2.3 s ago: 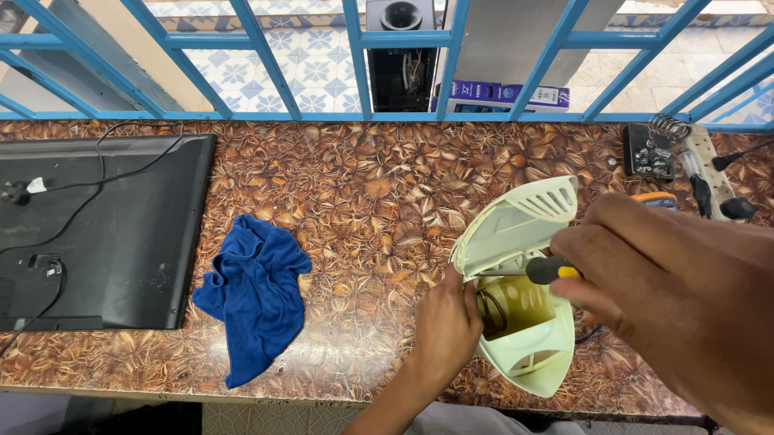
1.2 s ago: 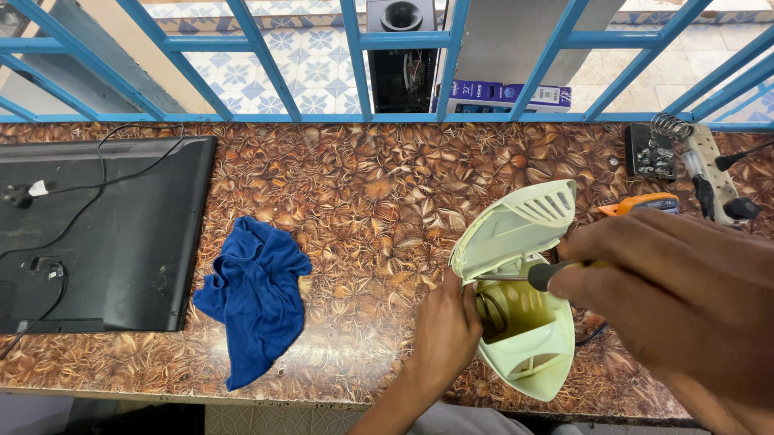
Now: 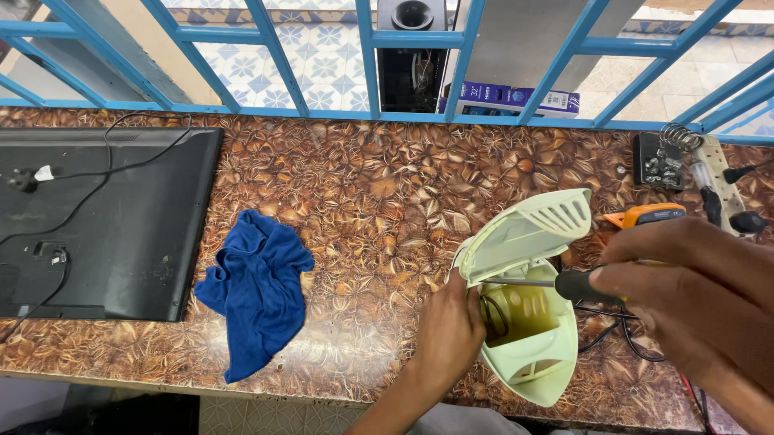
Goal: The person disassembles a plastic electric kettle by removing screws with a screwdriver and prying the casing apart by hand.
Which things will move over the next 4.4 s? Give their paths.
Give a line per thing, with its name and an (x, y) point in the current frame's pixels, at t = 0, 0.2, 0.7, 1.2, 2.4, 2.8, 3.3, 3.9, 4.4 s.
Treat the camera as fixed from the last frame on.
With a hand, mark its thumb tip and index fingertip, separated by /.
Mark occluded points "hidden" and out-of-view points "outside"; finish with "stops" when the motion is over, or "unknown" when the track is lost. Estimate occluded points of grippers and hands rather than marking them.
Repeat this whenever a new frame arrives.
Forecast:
pale green kettle body: (526, 335) (527, 335) (531, 332) (513, 338) stops
pale green kettle lid with handle cover: (525, 234) (525, 234) (524, 232) (512, 236) (505, 235) (505, 234) (506, 236) (505, 245) (507, 244)
black and yellow screwdriver: (578, 285) (589, 293) (750, 323) outside (591, 315) (587, 311) (695, 317) stops
clear-handled tester screwdriver: hidden hidden hidden (561, 348) (561, 348) (561, 348) (584, 324) (589, 305) (572, 297)
left hand: (470, 291)/(473, 283) (470, 291)/(472, 280) (482, 286)/(466, 261) (473, 280)/(456, 281) (470, 276)/(465, 261) (469, 279)/(465, 269) (461, 274)/(458, 274) (459, 279)/(455, 276) (454, 284)/(450, 276)
right hand: (634, 322)/(586, 288) (660, 303)/(590, 321) unknown

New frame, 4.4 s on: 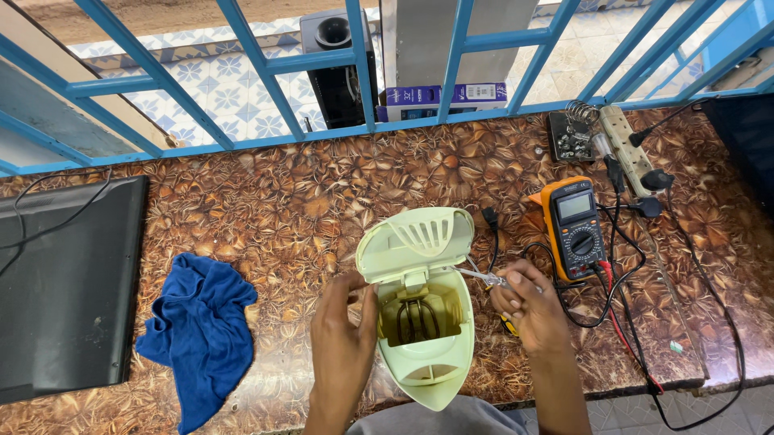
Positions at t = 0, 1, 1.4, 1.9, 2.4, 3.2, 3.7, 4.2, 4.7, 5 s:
pale green kettle body: (426, 337) (436, 325) stops
clear-handled tester screwdriver: (497, 280) (484, 370) (490, 365) (480, 371) (473, 376) (473, 377) (469, 378) (469, 377) (469, 377) (477, 372)
left hand: (370, 292)/(367, 285) (417, 336)/(420, 327) (319, 294)/(323, 317) (418, 348)/(421, 335) (416, 340)/(423, 325) (419, 334)/(427, 329) (417, 335)/(425, 330) (395, 326)/(401, 319) (413, 335)/(414, 322) (426, 329)/(433, 321)
right hand: (512, 280)/(505, 280) (485, 389)/(498, 371) (501, 382)/(507, 361) (487, 388)/(496, 367) (474, 392)/(486, 377) (471, 389)/(483, 376) (467, 391)/(480, 382) (467, 387)/(480, 378) (468, 390)/(482, 379) (477, 387)/(490, 374)

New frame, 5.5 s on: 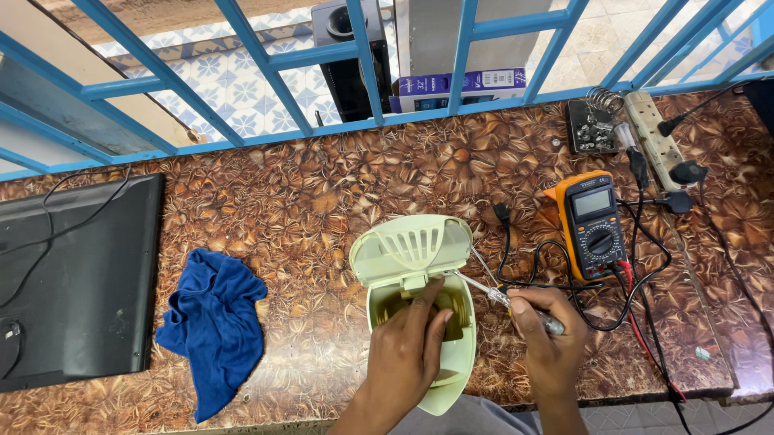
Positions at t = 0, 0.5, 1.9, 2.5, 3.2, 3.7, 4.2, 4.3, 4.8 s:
pale green kettle body: (445, 338) (445, 340) (419, 340) (417, 343) (416, 347) (415, 347) (420, 348) (419, 350) (419, 355)
pale green kettle lid with handle cover: (411, 250) (401, 257) (402, 242) (401, 239) (400, 229) stops
clear-handled tester screwdriver: (505, 300) (487, 273) (458, 295) (452, 298) (450, 301) (452, 302) (452, 299) (453, 299) (453, 286)
left hand: (447, 316)/(443, 285) (449, 320)/(441, 279) (373, 290)/(376, 293) (373, 296)/(372, 293) (362, 292)/(366, 299) (396, 295)/(378, 261) (411, 302)/(389, 293) (406, 295)/(391, 281) (402, 288)/(389, 265)
right hand: (516, 302)/(512, 295) (502, 269)/(492, 269) (437, 291)/(441, 275) (436, 287)/(436, 274) (451, 293)/(436, 274) (443, 288)/(437, 275) (436, 296)/(438, 272) (445, 295)/(439, 272) (449, 283)/(437, 267)

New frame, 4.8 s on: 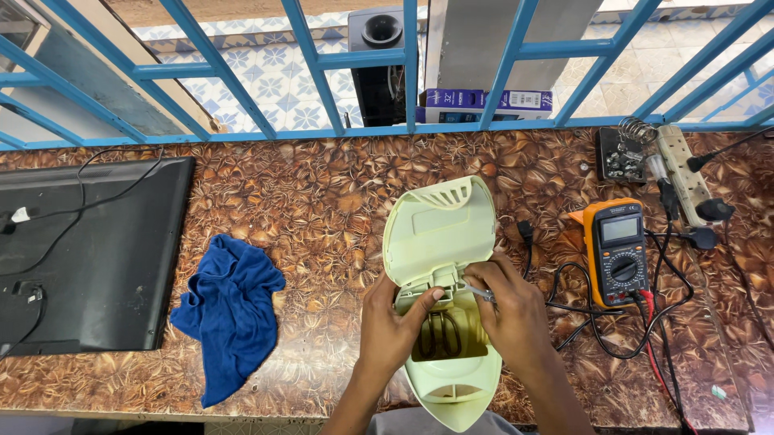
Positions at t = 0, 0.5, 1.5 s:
pale green kettle body: (450, 356) (445, 358) (503, 375)
pale green kettle lid with handle cover: (439, 230) (429, 231) (308, 181)
clear-handled tester screwdriver: (484, 294) (487, 310) (574, 331)
left hand: (438, 289)/(423, 266) (392, 265)/(396, 233) (325, 238)/(328, 228)
right hand: (478, 291)/(469, 273) (470, 304)/(461, 270) (535, 324)/(522, 296)

